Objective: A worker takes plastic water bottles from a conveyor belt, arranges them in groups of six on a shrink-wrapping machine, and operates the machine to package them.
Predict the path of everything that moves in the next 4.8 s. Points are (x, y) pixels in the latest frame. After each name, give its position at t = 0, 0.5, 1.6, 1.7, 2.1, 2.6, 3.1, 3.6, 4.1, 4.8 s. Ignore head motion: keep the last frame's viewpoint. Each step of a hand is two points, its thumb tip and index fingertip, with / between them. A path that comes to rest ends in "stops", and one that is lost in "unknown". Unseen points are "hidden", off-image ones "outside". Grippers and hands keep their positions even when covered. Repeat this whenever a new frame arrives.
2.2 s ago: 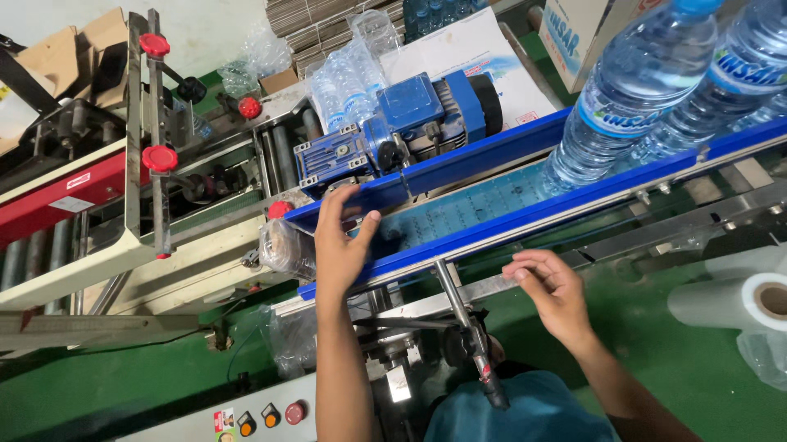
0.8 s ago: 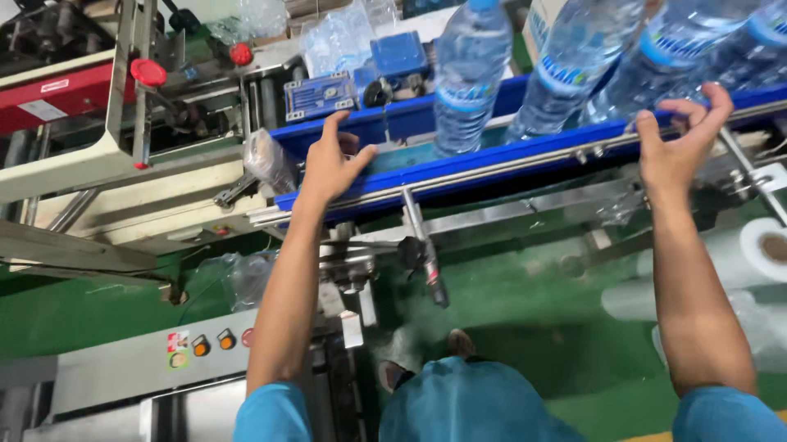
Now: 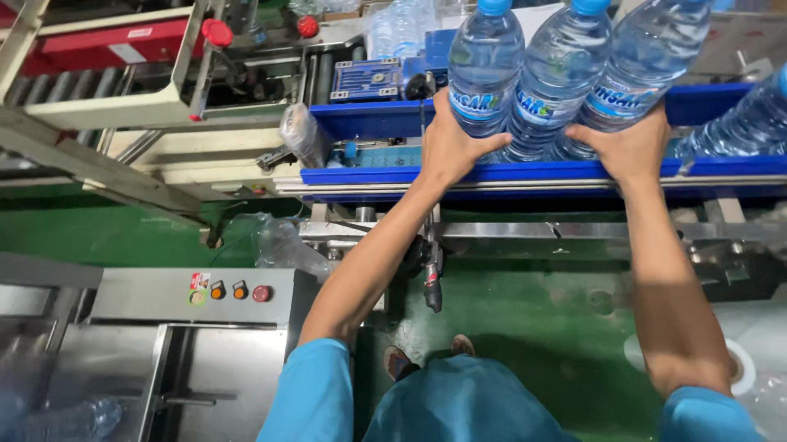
bunch of three water bottles: (550, 92) (403, 89) outside outside outside outside stops
bunch of three water bottles: hidden hidden hidden hidden hidden hidden (663, 115) (663, 115) (653, 128) (613, 50)
left hand: (510, 144)/(453, 96) (397, 120)/(320, 75) outside outside outside outside (275, 361)/(267, 346) (477, 176)/(468, 142) (561, 162)/(525, 108) (496, 121)/(422, 51)
right hand: (568, 131)/(635, 85) (471, 88)/(525, 32) outside outside/(29, 441) outside/(141, 430) (294, 313)/(281, 297) (307, 336)/(293, 314) (669, 231)/(632, 246) (665, 151)/(703, 141) (596, 92)/(637, 69)

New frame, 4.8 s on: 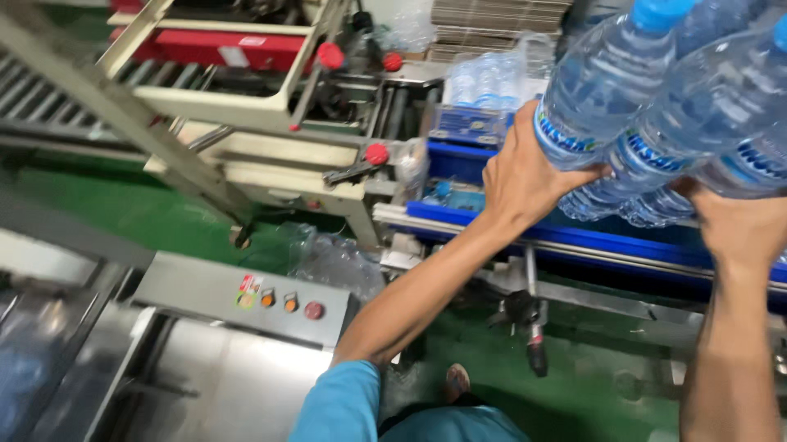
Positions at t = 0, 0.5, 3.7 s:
bunch of three water bottles: (676, 135) (401, 143) hidden
left hand: (608, 178)/(537, 105) (252, 282)/(194, 222) (354, 356)/(319, 300)
right hand: (678, 170)/(718, 158) (425, 179)/(417, 182) (744, 355)/(723, 344)

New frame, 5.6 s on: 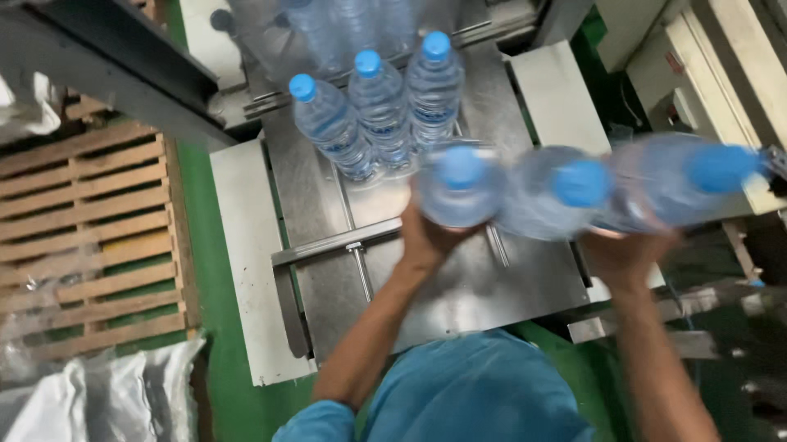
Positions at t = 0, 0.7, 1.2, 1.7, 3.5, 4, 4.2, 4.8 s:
bunch of three water bottles: (547, 194) (403, 183) (354, 20) (354, 20) (354, 20) (354, 20) (354, 20) hidden
bunch of three water bottles: hidden hidden hidden outside outside (642, 152) (462, 101) (374, 91)
left hand: (491, 228)/(439, 174) (387, 220)/(340, 203) (415, 301)/(408, 285) (581, 292)/(585, 275) outside (559, 199)/(501, 134) (422, 155)/(360, 114) (366, 130)/(306, 120)
right hand: (571, 212)/(626, 184) (431, 211)/(465, 174) (607, 248)/(601, 234) (621, 322)/(646, 297) unknown

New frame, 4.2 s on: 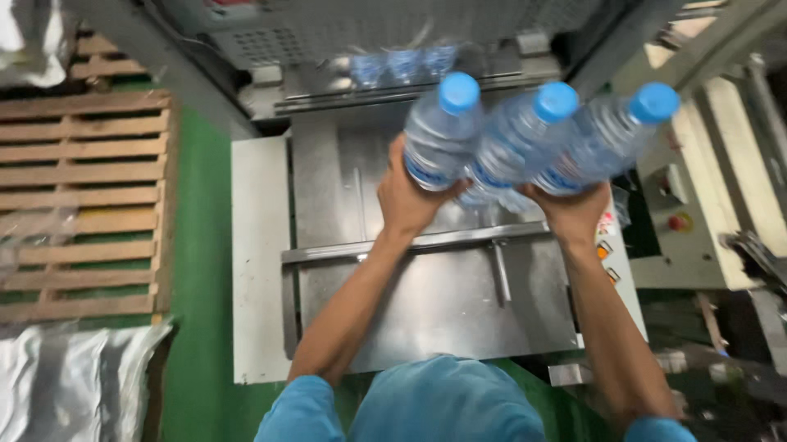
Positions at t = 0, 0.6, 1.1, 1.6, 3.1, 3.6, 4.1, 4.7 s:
bunch of three water bottles: (514, 145) (419, 119) (422, 123) stops
bunch of three water bottles: hidden hidden hidden hidden outside outside outside (549, 203)
left hand: (468, 189)/(410, 139) (404, 154)/(346, 134) (405, 154)/(347, 131) (389, 185)/(359, 165) outside outside outside (515, 241)/(451, 190)
right hand: (521, 193)/(566, 159) (445, 153)/(488, 124) (441, 157)/(484, 128) (517, 228)/(539, 202) outside outside outside (576, 238)/(629, 203)

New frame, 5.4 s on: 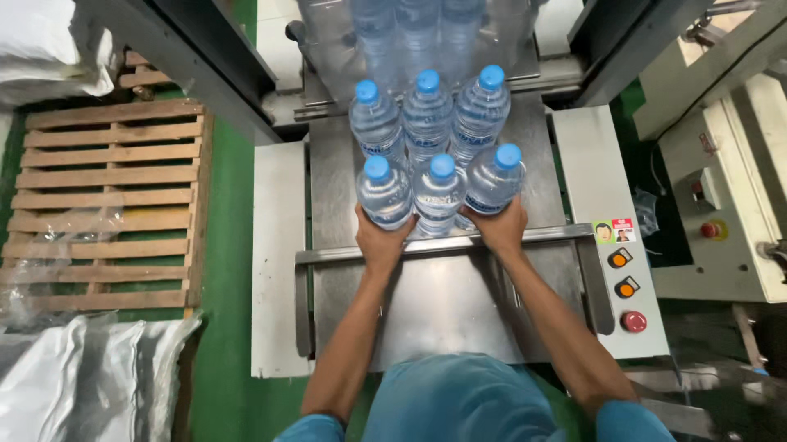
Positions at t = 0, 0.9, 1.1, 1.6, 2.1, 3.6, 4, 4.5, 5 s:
bunch of three water bottles: hidden hidden hidden hidden hidden outside outside hidden (773, 381)
left hand: (417, 226)/(368, 206) (460, 341)/(463, 325) (465, 332)/(469, 319) (469, 311)/(464, 308) (545, 336)/(546, 329) outside outside outside (669, 368)/(636, 259)
right hand: (462, 217)/(503, 199) (624, 322)/(643, 292) (616, 319)/(639, 298) (606, 327)/(636, 313) (638, 386)/(650, 372) outside outside unknown

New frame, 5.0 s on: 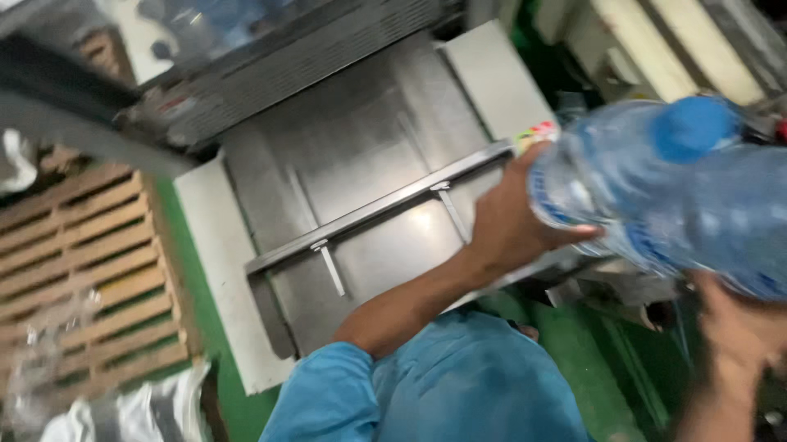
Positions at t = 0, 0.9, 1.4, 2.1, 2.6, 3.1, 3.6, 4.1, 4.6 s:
bunch of three water bottles: (689, 221) (349, 121) (335, 102) hidden hidden hidden hidden hidden hidden
left hand: (598, 244)/(550, 152) (346, 161)/(286, 159) (390, 233)/(384, 221) outside outside outside outside outside outside
right hand: (683, 253)/(778, 228) (391, 147)/(406, 108) (527, 212)/(538, 190) outside outside outside outside outside outside

